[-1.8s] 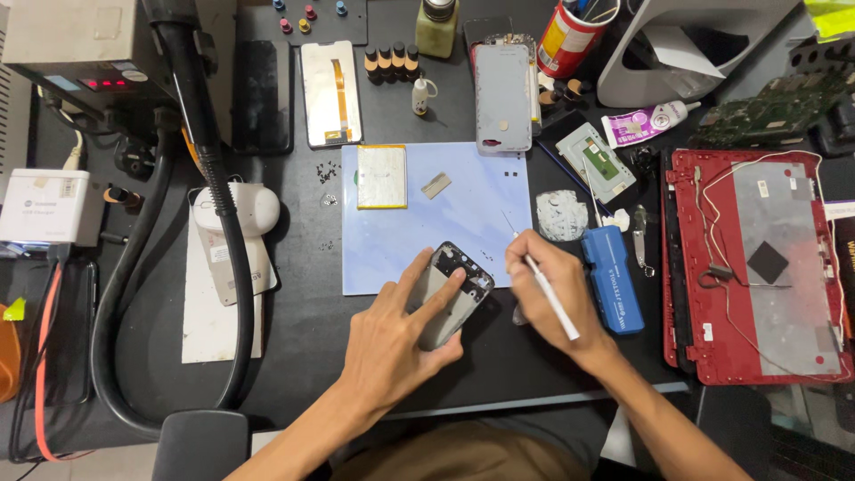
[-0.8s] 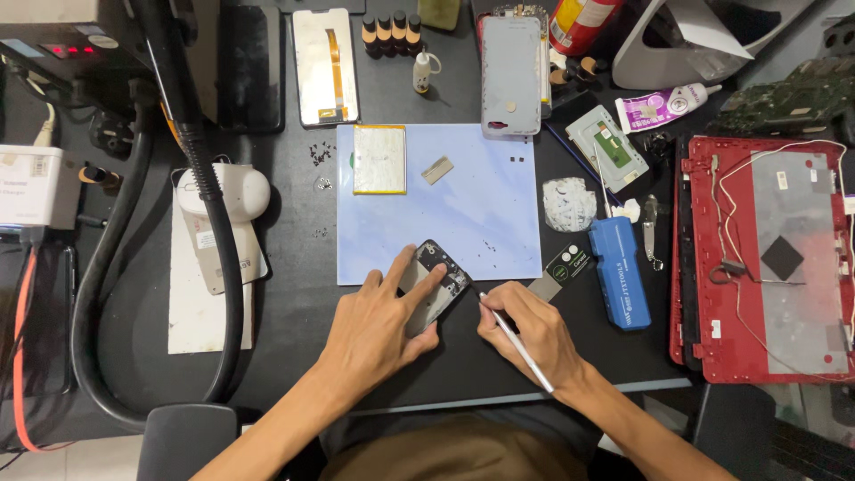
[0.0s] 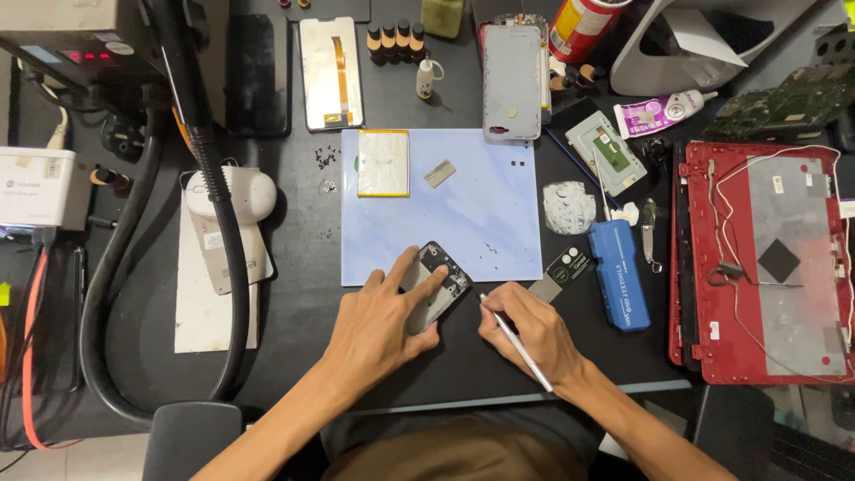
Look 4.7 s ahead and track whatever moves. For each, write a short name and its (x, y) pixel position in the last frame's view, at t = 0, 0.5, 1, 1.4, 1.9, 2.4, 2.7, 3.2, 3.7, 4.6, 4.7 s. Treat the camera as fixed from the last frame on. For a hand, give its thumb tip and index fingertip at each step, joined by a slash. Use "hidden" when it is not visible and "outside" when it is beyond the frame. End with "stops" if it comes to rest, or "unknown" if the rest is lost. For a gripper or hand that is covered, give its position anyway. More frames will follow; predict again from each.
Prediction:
grey and black phone frame: (423, 291) (423, 290) (424, 291) (435, 284) (438, 288) (435, 288) (435, 289) (445, 296) stops
silver craft knife: (512, 338) (505, 334) (516, 320) (526, 306) (520, 297) (504, 294) (496, 303) (507, 294) (540, 265) (506, 298) (499, 302)
left hand: (433, 334)/(442, 269) (432, 334)/(441, 267) (431, 333)/(442, 268) (442, 326)/(456, 261) (455, 323)/(449, 258) (450, 322)/(445, 257) (451, 325)/(442, 256) (450, 331)/(443, 277) (459, 347)/(442, 277) (452, 319)/(448, 283) (450, 320)/(446, 280)
right hand: (484, 315)/(492, 306) (480, 311)/(486, 302) (488, 300)/(491, 290) (490, 286)/(492, 274) (474, 273)/(485, 262) (468, 268)/(478, 262) (461, 280)/(471, 272) (471, 271)/(479, 265) (497, 267)/(501, 239) (470, 273)/(480, 266) (465, 276)/(476, 271)

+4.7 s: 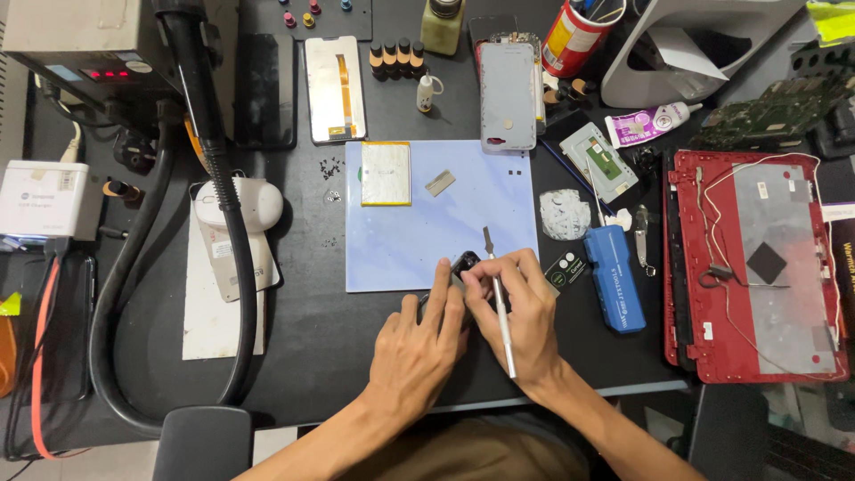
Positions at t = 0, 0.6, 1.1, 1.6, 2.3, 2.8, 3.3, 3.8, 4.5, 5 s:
grey and black phone frame: (449, 301) (451, 300) (453, 301) (453, 301) (443, 291) (449, 298) (434, 303) (429, 302) (433, 305) (438, 309)
silver craft knife: (501, 305) (508, 298) (502, 310) (505, 311) (541, 279) (570, 263) (558, 279) (550, 302) (550, 287) (554, 282)
curled black adhesive strip: hidden hidden hidden hidden (502, 257) (444, 243) (385, 229) (325, 216) stops
left hand: (453, 324)/(449, 284) (447, 320)/(448, 288) (458, 335)/(446, 298) (459, 332)/(446, 301) (455, 333)/(433, 279) (453, 343)/(448, 274) (444, 347)/(452, 283) (436, 343)/(450, 282) (440, 347)/(452, 283) (441, 355)/(460, 289)
right hand: (468, 279)/(478, 275) (469, 274)/(483, 267) (474, 283)/(483, 273) (477, 281)/(485, 273) (514, 263)/(514, 248) (552, 260)/(528, 221) (546, 282)/(525, 238) (543, 274)/(546, 255) (525, 299)/(503, 274) (498, 298)/(508, 277)

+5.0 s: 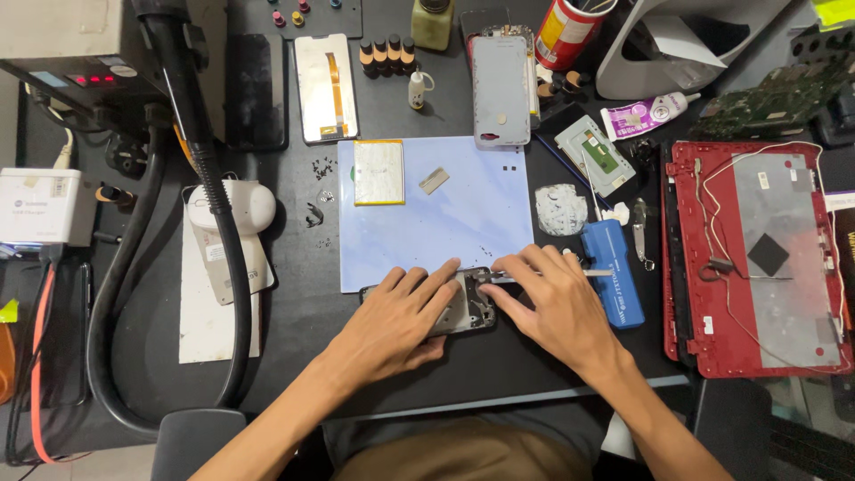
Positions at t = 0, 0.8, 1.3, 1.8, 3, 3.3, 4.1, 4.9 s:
grey and black phone frame: (430, 305) (427, 307) (413, 281) (406, 268) (409, 288) (414, 288) (413, 286) (417, 294)
silver craft knife: (545, 275) (505, 285) (497, 291) (506, 303) (534, 278) (532, 280) (520, 287) (593, 257)
small black adhesive scrap: hidden hidden hidden (465, 318) (449, 249) stops
left hand: (434, 351)/(451, 284) (439, 347)/(455, 279) (425, 323)/(425, 256) (419, 302)/(410, 235) (421, 324)/(426, 261) (421, 325)/(430, 262) (419, 321)/(431, 264) (427, 327)/(439, 267)
right hand: (489, 292)/(499, 271) (480, 292)/(482, 277) (488, 304)/(488, 293) (489, 308)/(492, 301) (493, 303)/(491, 290) (489, 306)/(485, 292) (488, 307)/(460, 286) (548, 246)/(538, 223)

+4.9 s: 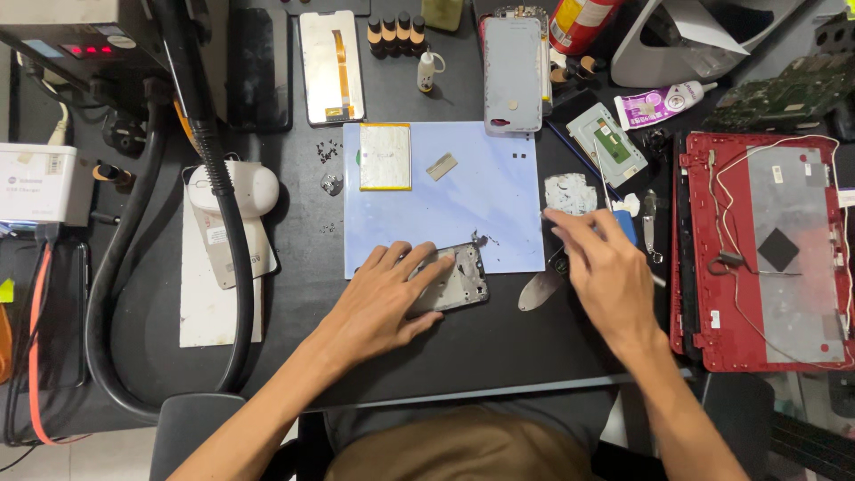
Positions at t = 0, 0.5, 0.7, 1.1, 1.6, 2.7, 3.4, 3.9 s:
silver craft knife: (605, 250) (582, 246) (578, 244) (579, 229) (580, 291) (518, 360) (513, 338) (513, 332)
left hand: (434, 315)/(447, 255) (431, 314)/(452, 257) (432, 320)/(465, 260) (435, 318)/(445, 244) (436, 329)/(452, 256) (437, 325)/(433, 247) stops
right hand: (560, 237)/(551, 213) (558, 242)/(581, 243) (551, 241)/(580, 248) (564, 236)/(577, 231) (571, 250)/(555, 239) (495, 329)/(506, 327) (486, 313)/(491, 299) (487, 307)/(495, 297)

